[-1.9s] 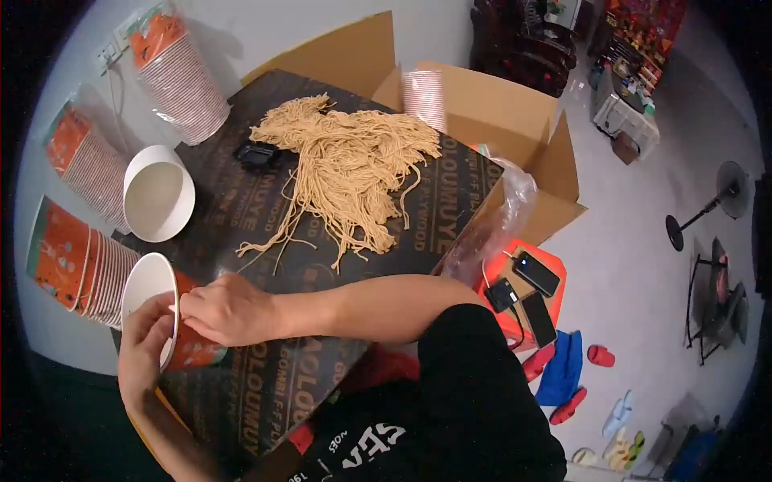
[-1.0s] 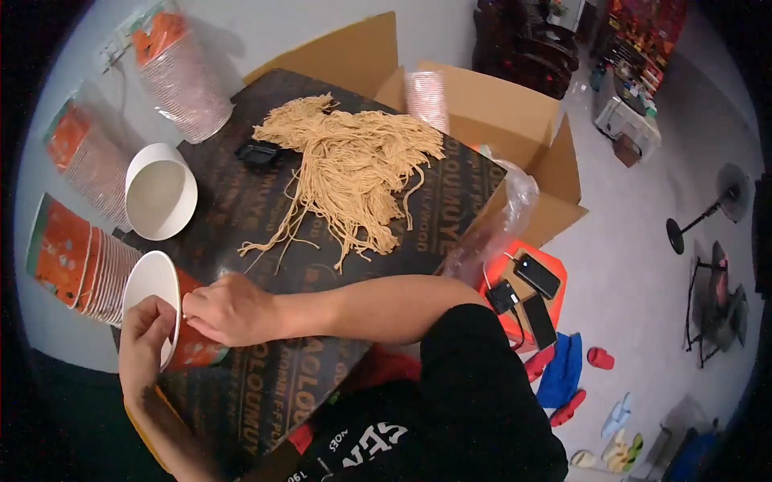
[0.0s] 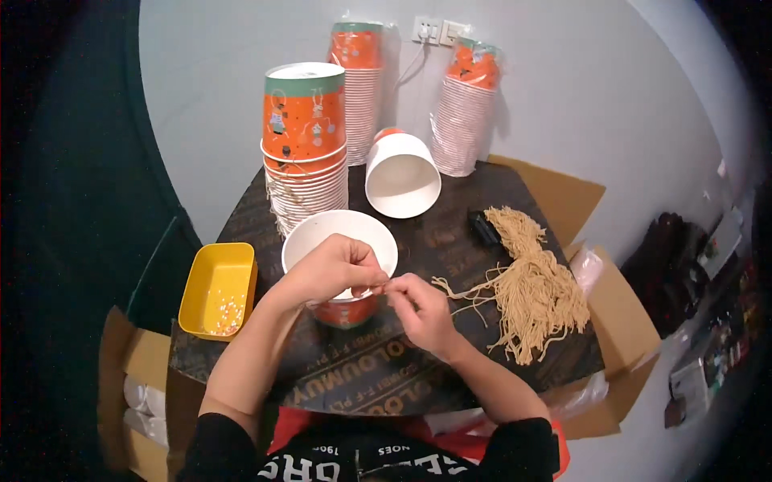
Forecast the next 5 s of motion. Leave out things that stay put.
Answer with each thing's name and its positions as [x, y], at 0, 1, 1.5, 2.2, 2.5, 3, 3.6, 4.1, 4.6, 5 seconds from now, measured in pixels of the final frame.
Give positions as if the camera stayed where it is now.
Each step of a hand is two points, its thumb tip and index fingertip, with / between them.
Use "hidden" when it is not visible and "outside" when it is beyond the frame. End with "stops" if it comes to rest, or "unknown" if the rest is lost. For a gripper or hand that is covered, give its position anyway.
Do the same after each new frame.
orange paper bucket with white interior: [341, 268] [338, 248] [339, 246] [336, 248] [342, 247] [354, 238] [356, 236] [356, 241] [344, 236] [344, 234]
piece of tan twine: [384, 288] [397, 236] [393, 240] [389, 238] [382, 242] [385, 245] hidden hidden hidden hidden
left hand: [380, 279]/[375, 284] [384, 245]/[382, 246] [386, 246]/[383, 248] [382, 253]/[379, 247] [377, 244]/[376, 235] [382, 240]/[376, 234] [365, 235]/[359, 231] [347, 221]/[344, 222] [327, 202]/[322, 207] [333, 216]/[328, 220]
right hand: [391, 294]/[388, 287] [411, 246]/[405, 237] [397, 245]/[398, 240] [394, 251]/[389, 237] [394, 250]/[391, 241] [395, 246]/[384, 241] [371, 236]/[369, 237] [365, 234]/[372, 230] [358, 252]/[360, 246] [359, 243]/[366, 242]

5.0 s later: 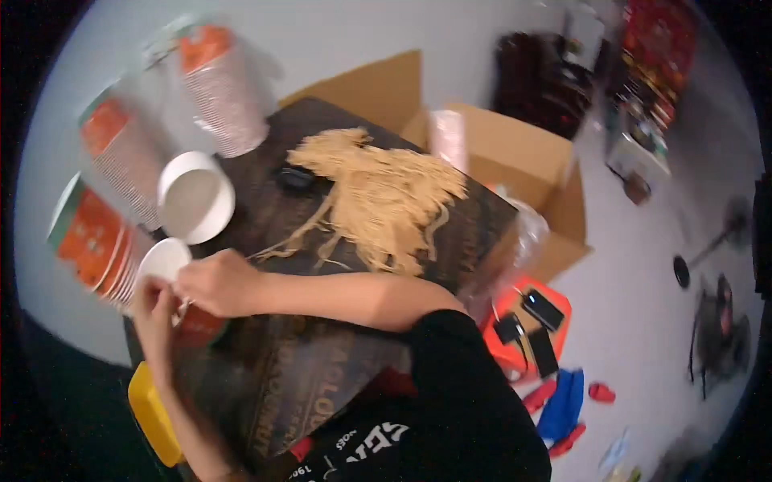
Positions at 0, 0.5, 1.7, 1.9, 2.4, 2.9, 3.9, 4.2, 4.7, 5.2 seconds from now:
orange paper bucket with white interior: [179, 295] [183, 302] [191, 304] [191, 303] [189, 303] [188, 305] [184, 305] [180, 307] [220, 320] [176, 315]
piece of tan twine: hidden [200, 276] [215, 292] [216, 290] [213, 288] [209, 283] [231, 269] [221, 264] [203, 254] [184, 243]
left hand: [165, 286]/[165, 293] [194, 283]/[195, 289] [202, 288]/[205, 293] [203, 288]/[205, 292] [202, 284]/[204, 284] [198, 288]/[203, 285] [199, 292]/[201, 295] [196, 285]/[200, 287] [135, 310]/[137, 291] [178, 299]/[175, 303]
right hand: [187, 296]/[192, 289] [204, 273]/[205, 271] [210, 277]/[216, 277] [213, 277]/[218, 276] [208, 277]/[214, 281] [208, 272]/[213, 281] [245, 235]/[245, 230] [205, 275]/[204, 259] [228, 241]/[251, 249] [227, 199]/[224, 210]

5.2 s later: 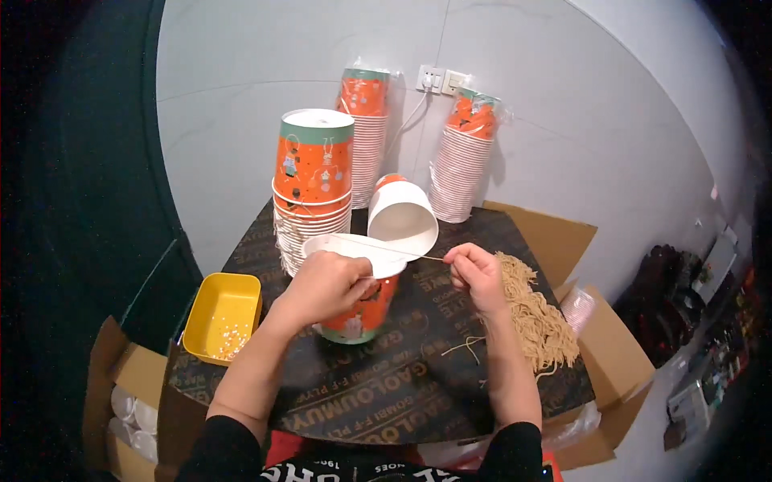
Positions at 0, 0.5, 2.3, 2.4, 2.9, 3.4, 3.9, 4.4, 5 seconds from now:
orange paper bucket with white interior: [355, 289] [331, 290] [331, 291] [332, 290] [348, 299] [347, 300] [346, 300] [348, 300] [341, 298]
piece of tan twine: [398, 252] [390, 263] [378, 279] [380, 271] [385, 267] [385, 269] stops
left hand: [370, 282]/[361, 282] [353, 318]/[342, 315] [352, 311]/[345, 305] [351, 300]/[345, 295] [354, 300]/[348, 295] [358, 302]/[351, 298] [360, 303]/[353, 299] [360, 303]/[354, 300] [362, 311]/[357, 305]
right hand: [455, 256]/[447, 260] [484, 248]/[457, 250] [392, 298]/[395, 302] [393, 297]/[397, 298] [389, 299]/[394, 298] [389, 301]/[397, 298] [392, 300]/[400, 299] [387, 300]/[395, 298] [380, 303]/[382, 293]

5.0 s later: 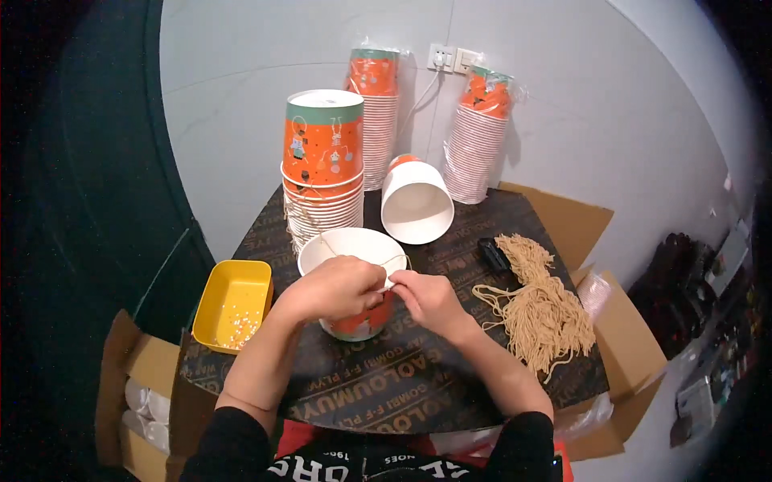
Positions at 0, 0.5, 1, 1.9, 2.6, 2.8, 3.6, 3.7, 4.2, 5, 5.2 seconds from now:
piece of tan twine: [396, 257] [388, 257] [390, 258] [395, 258] [403, 272] [346, 251] [401, 267] [403, 268] [397, 270] [405, 273] [404, 272]
left hand: [375, 296]/[370, 290] [380, 295]/[380, 295] [379, 298]/[378, 297] [389, 268]/[385, 272] [399, 292]/[400, 292] [405, 300]/[405, 301] [404, 281]/[397, 284] unknown
right hand: [394, 288]/[395, 278] [392, 297]/[392, 290] [390, 299]/[389, 289] [397, 290]/[399, 277] [410, 276]/[410, 259] [405, 281]/[403, 270] [408, 279]/[407, 274] [407, 278]/[409, 275] [404, 280]/[406, 277] stops

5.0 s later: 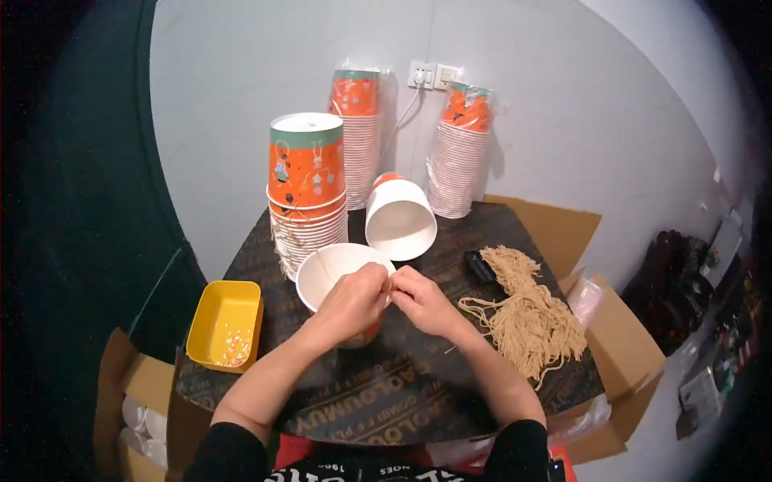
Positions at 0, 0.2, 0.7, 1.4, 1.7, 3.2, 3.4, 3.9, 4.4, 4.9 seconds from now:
left hand: [386, 296]/[378, 289] [387, 294]/[376, 288] [377, 283]/[370, 284] [370, 274]/[362, 277] [365, 274]/[358, 278] [368, 298]/[366, 295] [370, 294]/[367, 294] [377, 291]/[372, 288] [374, 294]/[370, 293] [376, 293]/[372, 295]

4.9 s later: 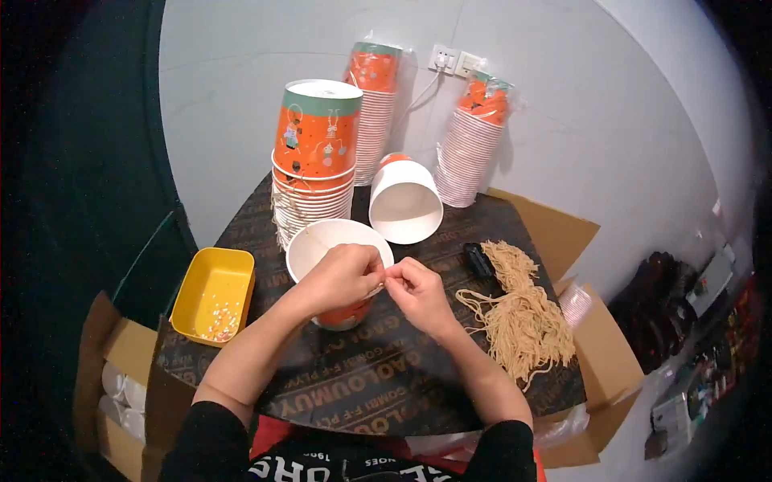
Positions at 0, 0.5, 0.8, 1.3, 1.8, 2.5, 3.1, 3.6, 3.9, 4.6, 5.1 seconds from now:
piece of tan twine: [384, 280] [381, 281] [377, 279] [380, 276] [391, 268] [369, 258] stops
left hand: [377, 276]/[373, 278] [377, 273]/[374, 273] [375, 271]/[375, 266] [379, 276]/[375, 271] [368, 284]/[366, 281] [318, 326]/[295, 345] [323, 372]/[316, 379] [345, 391]/[333, 392] [342, 402]/[336, 401] [343, 400]/[340, 407] [318, 298]/[305, 324]
right hand: [387, 278]/[387, 276] [385, 280]/[383, 280] [386, 275]/[381, 282] [387, 271]/[383, 278] [402, 261]/[399, 268] [409, 299]/[407, 301] [407, 313]/[407, 312] [430, 311]/[428, 312] [432, 315]/[429, 313] [436, 317]/[432, 319] [435, 316]/[432, 319]

